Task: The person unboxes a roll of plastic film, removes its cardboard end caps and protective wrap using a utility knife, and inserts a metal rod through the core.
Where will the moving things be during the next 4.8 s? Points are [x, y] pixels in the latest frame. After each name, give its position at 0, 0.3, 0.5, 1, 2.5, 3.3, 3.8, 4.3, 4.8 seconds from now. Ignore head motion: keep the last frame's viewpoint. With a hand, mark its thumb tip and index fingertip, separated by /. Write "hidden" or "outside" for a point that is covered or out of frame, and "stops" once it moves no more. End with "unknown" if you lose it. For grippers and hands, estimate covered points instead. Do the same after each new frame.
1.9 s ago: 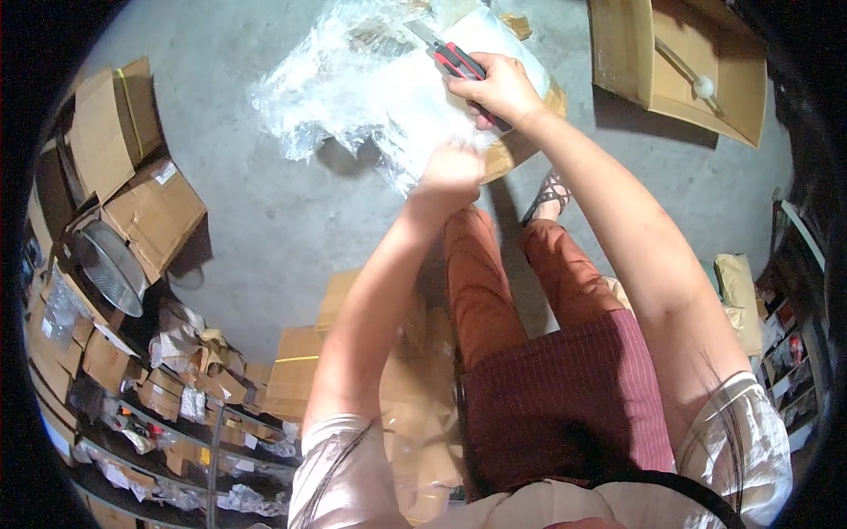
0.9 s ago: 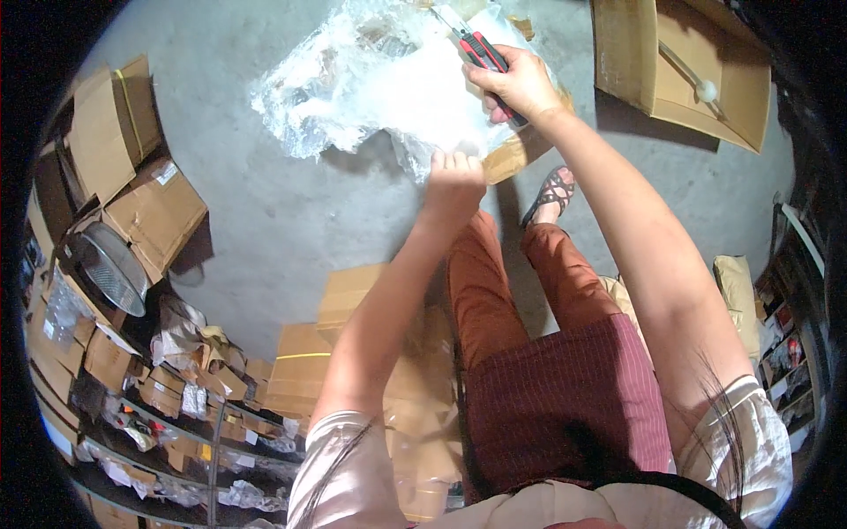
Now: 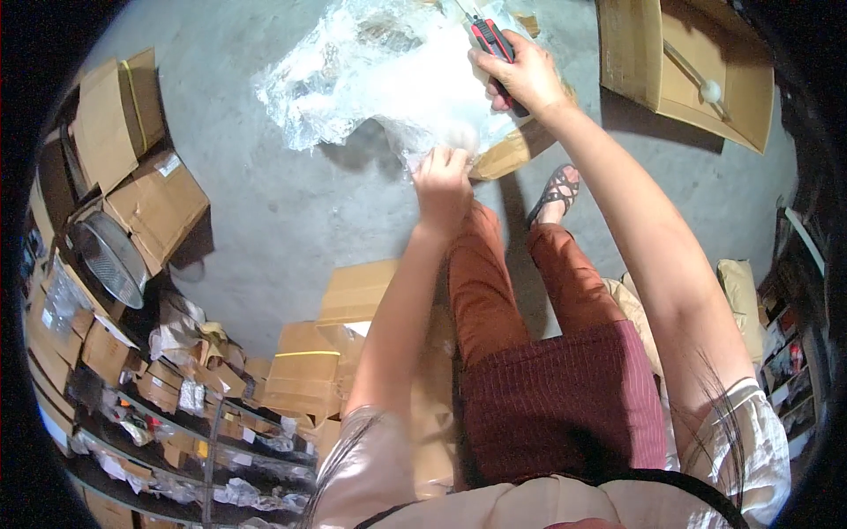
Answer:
red and black utility knife: [488, 38] [474, 134] [490, 165] [489, 162] [498, 47] [549, 31] [563, 29] [567, 32] [574, 37]
roll of plastic film: [470, 82] [474, 86] [474, 86] [474, 86] [471, 79] [484, 62] [475, 72] stops
crumpled clear plastic wrap: [351, 79] [342, 93] [348, 96] [343, 99] [355, 82] [345, 80] [379, 83] [367, 108] [367, 108]
taped cardboard end cap rim: [513, 149] [513, 149] [513, 149] [513, 149] [513, 149] [513, 149] [513, 149] [513, 149] [524, 89]
left hand: [467, 167]/[466, 157] [455, 168]/[456, 165] [460, 171]/[459, 166] [459, 164]/[459, 167] [484, 168]/[483, 153] [481, 127]/[481, 80] [414, 154]/[388, 123] [508, 156]/[493, 129] [541, 128]/[529, 123]
right hand: [471, 54]/[482, 56] [488, 146]/[494, 129] [510, 175]/[494, 151] [510, 166]/[490, 156] [494, 70]/[495, 54] [525, 40]/[538, 47] [536, 40]/[547, 37] [542, 42]/[552, 42] [547, 51]/[558, 48]

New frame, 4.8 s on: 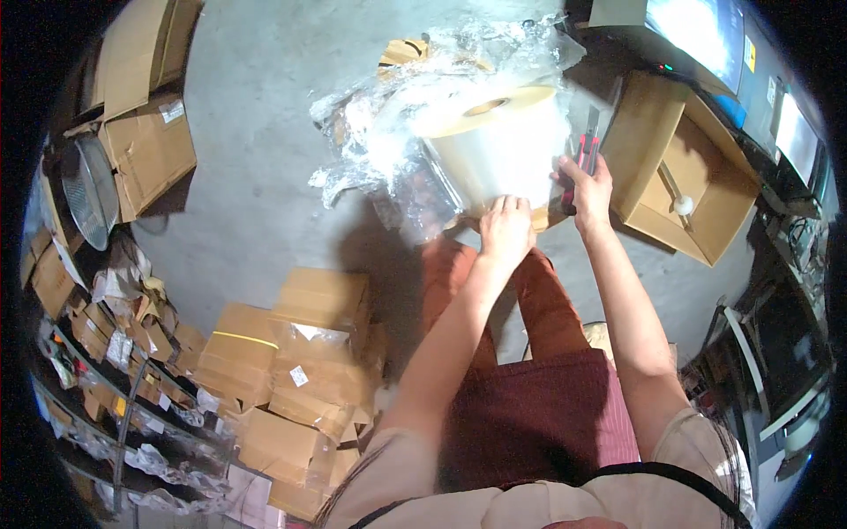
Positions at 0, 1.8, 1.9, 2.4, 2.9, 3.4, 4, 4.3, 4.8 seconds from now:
red and black utility knife: [588, 152] [518, 116] [520, 118] [517, 114] [540, 116] [545, 116] [548, 117] [544, 118] [539, 120]
roll of plastic film: [500, 152] [493, 161] [495, 162] [471, 164] [497, 161] stops
taped cardboard end cap rim: [540, 218] [501, 233] [502, 233] [489, 229] stops
small cardboard scrap: hidden hidden [491, 231] [450, 283] [441, 200] [413, 156] stops
left hand: [529, 216]/[521, 209] [493, 215]/[499, 223] [495, 215]/[497, 222] [462, 288]/[461, 290] [458, 205]/[472, 215] [468, 205]/[476, 215] [480, 217]/[486, 220] [479, 219]/[481, 233] [477, 206]/[485, 222]
right hand: [561, 157]/[570, 155] [500, 128]/[516, 117] [498, 130]/[515, 120] [481, 124]/[501, 115] [507, 124]/[523, 113] [513, 120]/[526, 113] [517, 118]/[531, 109] [513, 118]/[527, 110] [510, 128]/[529, 116]

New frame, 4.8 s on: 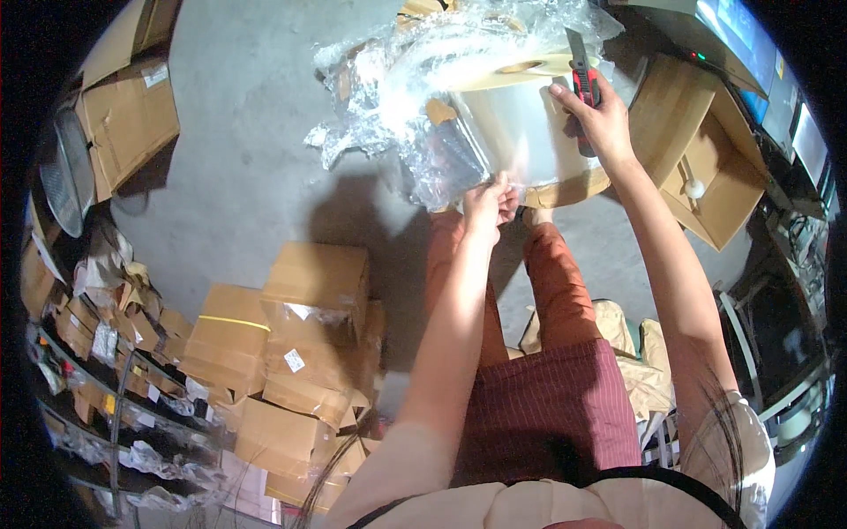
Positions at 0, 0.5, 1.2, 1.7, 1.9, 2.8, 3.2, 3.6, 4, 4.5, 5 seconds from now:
red and black utility knife: [584, 85] [537, 197] [530, 199] [535, 208] [544, 158] [540, 100] [522, 98] [549, 103] [489, 114] [500, 108] [531, 97]
roll of plastic film: [527, 127] [536, 125] [536, 125] [536, 125] [536, 125] [538, 126] [526, 126] [526, 128] [494, 140] stops
left hand: [501, 172]/[509, 190] [504, 185]/[509, 194] [502, 183]/[506, 193] [503, 184]/[507, 192] [495, 181]/[501, 198] [490, 256]/[486, 268] [510, 184]/[516, 188] [493, 204]/[492, 203] [448, 218]/[450, 213] [477, 210]/[473, 201] [508, 227]/[509, 219]
right hand: [555, 89]/[570, 80] [558, 222]/[554, 198] [542, 219]/[545, 202] [553, 230]/[550, 209] [542, 180]/[554, 163] [524, 116]/[532, 118] [502, 116]/[513, 118] [529, 121]/[536, 117] [476, 135]/[483, 130] [483, 126]/[493, 122] [510, 113]/[513, 107]

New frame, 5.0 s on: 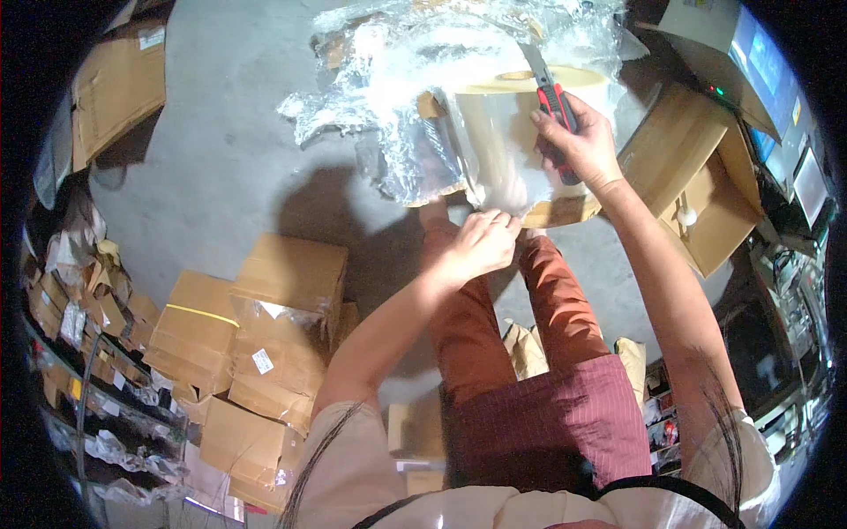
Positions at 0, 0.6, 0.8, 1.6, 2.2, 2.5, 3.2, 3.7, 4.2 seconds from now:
red and black utility knife: [555, 104] [463, 58] [453, 48] stops
roll of plastic film: [527, 140] [607, 130] [607, 130] [649, 161] [678, 198] [689, 194] [690, 176] [685, 180] [689, 191]
taped cardboard end cap rim: [559, 212] [559, 212] [559, 212] [577, 207] [580, 196] [572, 188] [576, 195] [577, 192] [601, 192]
left hand: [509, 238]/[510, 229] [568, 263]/[569, 249] [578, 260]/[574, 250] [596, 116]/[589, 78] [608, 107]/[598, 68] stops
right hand: [534, 117]/[536, 112] [467, 48]/[456, 57] [512, 74]/[509, 68] [497, 228]/[493, 206] [548, 265]/[550, 256] [502, 198]/[502, 209] [510, 225]/[517, 230] [534, 249]/[534, 254] [602, 247]/[611, 245]

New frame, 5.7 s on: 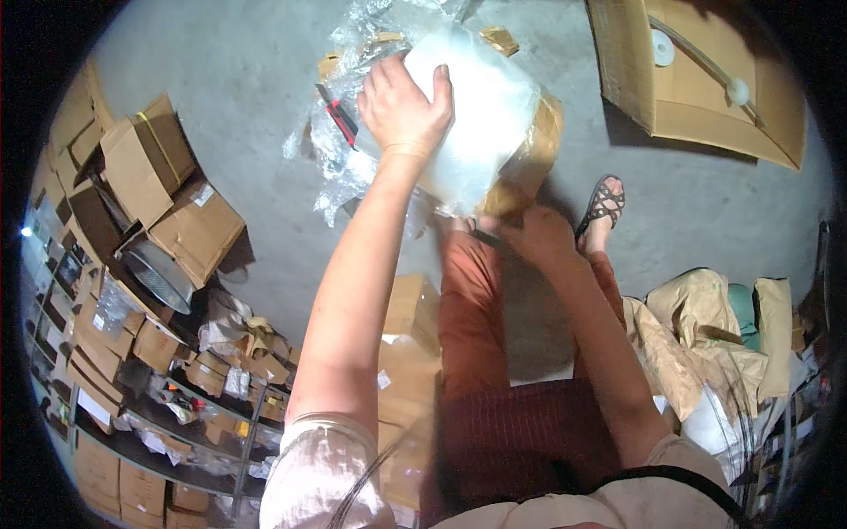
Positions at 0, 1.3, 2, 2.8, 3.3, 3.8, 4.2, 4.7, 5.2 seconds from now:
roll of plastic film: [463, 119] [464, 122] [455, 119] [476, 108] [441, 110] [462, 116] [456, 121] [465, 118] [457, 122]
taped cardboard end cap rim: [529, 161] [533, 150] [510, 154] [518, 146] [566, 115] [610, 74] [575, 153] [573, 153] [558, 161]
torn cardboard disc: hidden hidden [523, 178] [593, 130] stops
left hand: [443, 72]/[401, 55] [440, 59]/[394, 41] [436, 61]/[391, 45] [459, 61]/[407, 44] [423, 59]/[371, 45] [433, 64]/[392, 47] [442, 64]/[401, 47] [445, 59]/[405, 43] [447, 54]/[407, 44]
right hand: [495, 223]/[523, 220] [506, 196]/[512, 197] [505, 206]/[515, 197] [622, 190]/[639, 190] [599, 94]/[579, 87] [483, 144]/[461, 116] [508, 164]/[498, 154] [507, 201]/[512, 191] [592, 241]/[590, 227]

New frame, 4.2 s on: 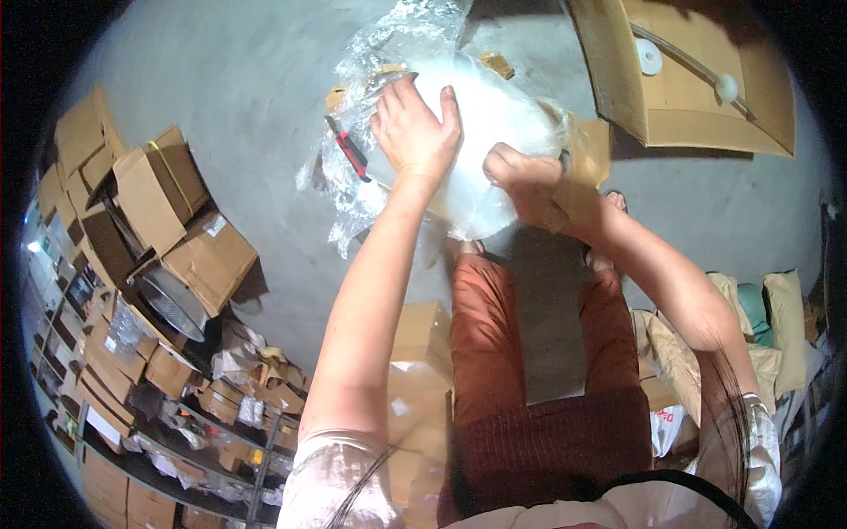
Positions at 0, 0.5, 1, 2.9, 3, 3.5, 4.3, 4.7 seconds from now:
roll of plastic film: [466, 148] [475, 145] [469, 149] [482, 126] [475, 126] [472, 147] [484, 141] [487, 138]
taped cardboard end cap rim: [580, 172] [578, 172] [564, 181] [547, 173] stops
left hand: [449, 94]/[410, 78] [452, 89]/[414, 75] [453, 84]/[415, 76] [454, 82]/[421, 70] [455, 80]/[422, 70] [452, 84]/[419, 74] [445, 80]/[415, 71] [438, 79]/[407, 71]
right hand: [517, 188]/[508, 178] [518, 223]/[523, 213] [601, 256]/[598, 243] [479, 245]/[476, 236] [476, 241]/[474, 233] [512, 231]/[494, 222] [522, 243]/[526, 236] [547, 242]/[544, 231]

